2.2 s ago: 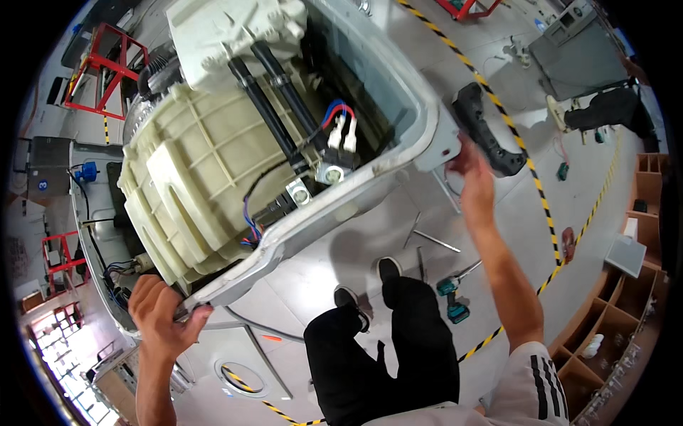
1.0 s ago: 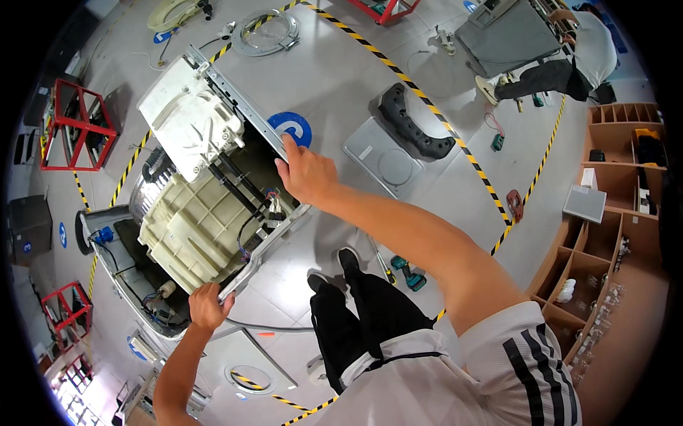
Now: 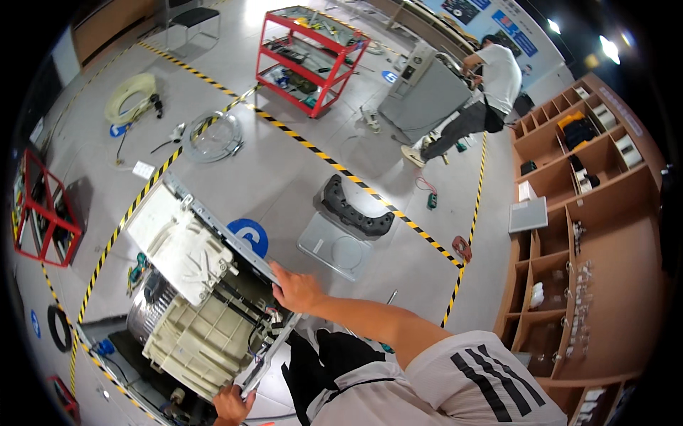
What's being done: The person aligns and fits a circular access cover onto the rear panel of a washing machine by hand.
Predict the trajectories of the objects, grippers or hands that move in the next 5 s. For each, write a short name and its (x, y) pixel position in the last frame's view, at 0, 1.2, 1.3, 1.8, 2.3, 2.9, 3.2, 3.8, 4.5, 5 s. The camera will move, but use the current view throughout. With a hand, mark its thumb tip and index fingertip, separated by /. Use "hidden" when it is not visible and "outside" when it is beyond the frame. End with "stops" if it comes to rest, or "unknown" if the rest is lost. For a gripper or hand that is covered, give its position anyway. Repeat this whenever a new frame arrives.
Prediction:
left hand: (252, 392)/(239, 394) (257, 389)/(241, 393) (257, 388)/(242, 393) (257, 382)/(241, 386) (259, 371)/(242, 374) (258, 378)/(241, 383) (256, 384)/(232, 375) (255, 384)/(238, 384) (247, 386)/(235, 383) (249, 386)/(235, 384)
right hand: (278, 287)/(274, 262) (280, 280)/(277, 257) (280, 280)/(278, 256) (279, 271)/(277, 246) (283, 251)/(280, 227) (282, 266)/(279, 243) (281, 270)/(278, 246) (279, 274)/(277, 249) (273, 277)/(272, 255) (274, 277)/(273, 255)

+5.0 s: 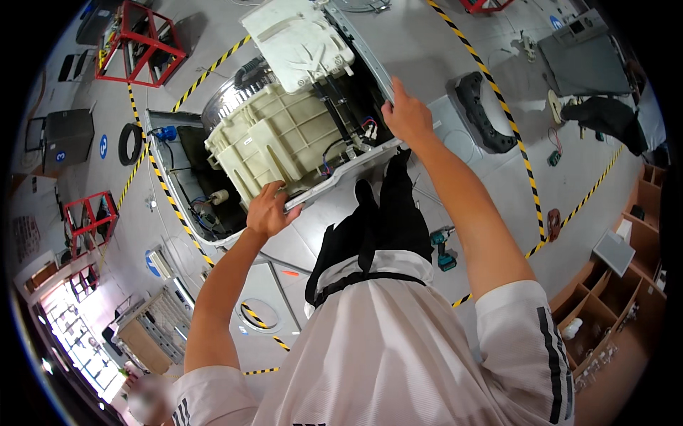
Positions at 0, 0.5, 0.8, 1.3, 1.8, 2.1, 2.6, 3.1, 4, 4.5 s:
left hand: (299, 207)/(286, 200) (304, 208)/(285, 209) (304, 208)/(286, 209) (308, 208)/(289, 210) (313, 203)/(292, 203) (318, 197)/(298, 196) (315, 193)/(300, 187) (313, 202)/(297, 199) (284, 194)/(264, 195) (274, 189)/(257, 188)
right hand: (388, 103)/(397, 82) (391, 104)/(399, 80) (393, 104)/(400, 81) (396, 102)/(403, 77) (400, 96)/(408, 72) (412, 87)/(420, 63) (418, 77)/(427, 53) (419, 84)/(431, 61) (460, 262)/(460, 263) (426, 338)/(422, 339)

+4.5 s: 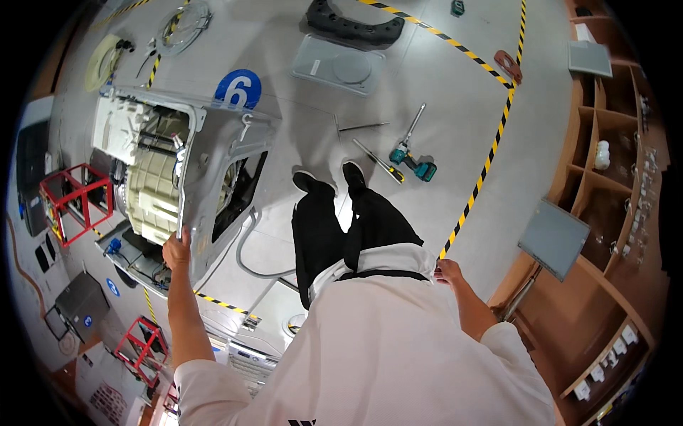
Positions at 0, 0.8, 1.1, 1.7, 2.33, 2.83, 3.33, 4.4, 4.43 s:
right hand: (438, 260)/(436, 263) (413, 221)/(413, 219) (408, 215)/(410, 213) (374, 175)/(377, 173) (355, 129)/(359, 129) (364, 139)/(368, 139) (419, 220)/(420, 219) (425, 214)/(425, 209) (426, 210)/(426, 205)

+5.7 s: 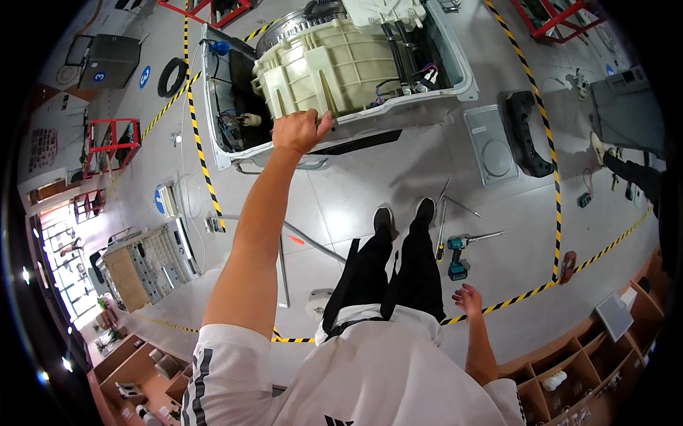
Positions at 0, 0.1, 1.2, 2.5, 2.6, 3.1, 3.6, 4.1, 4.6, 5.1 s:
small metal screws: hidden hidden hidden hidden hidden (490, 178) (483, 175) (475, 171) (467, 167) (460, 166)
left hand: (327, 115)/(310, 125) (328, 114)/(311, 124) (481, 175)/(498, 172) (446, 183)/(448, 179) (447, 179)/(449, 175) (480, 178)/(484, 175) (484, 178)/(486, 177) (478, 178)/(477, 177) (466, 167)/(464, 166) (460, 165)/(458, 164)
right hand: (462, 289)/(462, 284) (460, 291)/(460, 286) (467, 284)/(466, 279) (449, 254)/(451, 253) (447, 248)/(449, 250) (471, 217)/(475, 215) (484, 197)/(486, 197) (492, 183)/(495, 191) (488, 179)/(490, 188) (489, 174)/(492, 182)

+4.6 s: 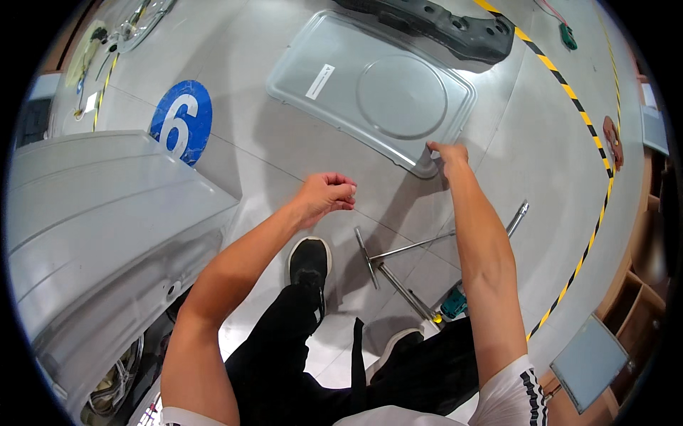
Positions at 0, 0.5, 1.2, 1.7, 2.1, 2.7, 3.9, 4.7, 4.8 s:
grey metal access cover with circular emboss: (374, 92) (369, 91) (368, 92) (365, 90) (361, 96) (413, 273) outside outside outside
small metal screws: (353, 192) (336, 206) (311, 214) (303, 213) (292, 215) hidden hidden hidden hidden
left hand: (354, 188)/(353, 187) (337, 200)/(337, 197) (310, 205)/(315, 208) (304, 204)/(308, 212) (295, 189)/(303, 209) (296, 313)/(288, 313) (256, 413)/(266, 415) outside outside
right hand: (428, 144)/(444, 153) (424, 134)/(440, 140) (434, 121)/(449, 131) (436, 118)/(443, 128) (434, 127)/(430, 123) (519, 304)/(520, 277) outside outside outside

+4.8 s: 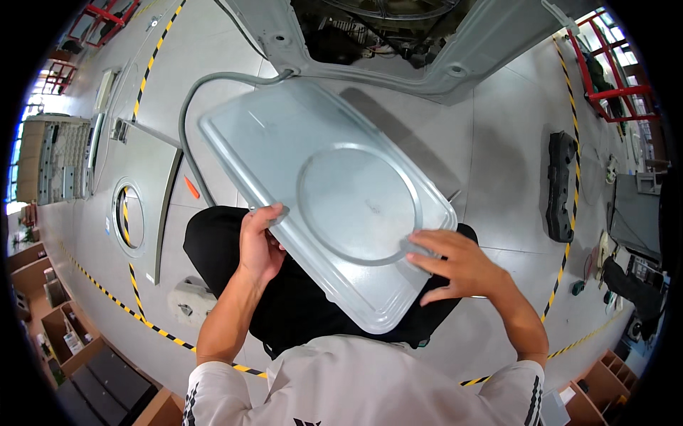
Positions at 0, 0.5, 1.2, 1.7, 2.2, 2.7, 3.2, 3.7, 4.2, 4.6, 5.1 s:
grey metal access cover with circular emboss: (331, 197) (312, 165) (328, 100) (340, 97) (313, 109) (387, 99) (409, 118) (439, 121) (435, 127) (372, 140) (317, 108)
left hand: (276, 205)/(280, 216) (247, 213)/(267, 199) (268, 185)/(266, 171) (276, 178)/(281, 186) (308, 186)/(305, 207) (370, 221)/(362, 204) (403, 235)/(391, 196) (412, 279)/(404, 282) (354, 244)/(366, 271) (320, 237)/(318, 231) (301, 196)/(306, 194)
right hand: (427, 278)/(412, 250) (424, 150)/(426, 174) (464, 129)/(470, 160) (454, 131)/(453, 158) (356, 165)/(380, 119) (354, 189)/(362, 162) (402, 203)/(399, 191) (453, 218)/(459, 190) (465, 220)/(472, 186) (422, 250)/(428, 209) (377, 207)/(371, 186)

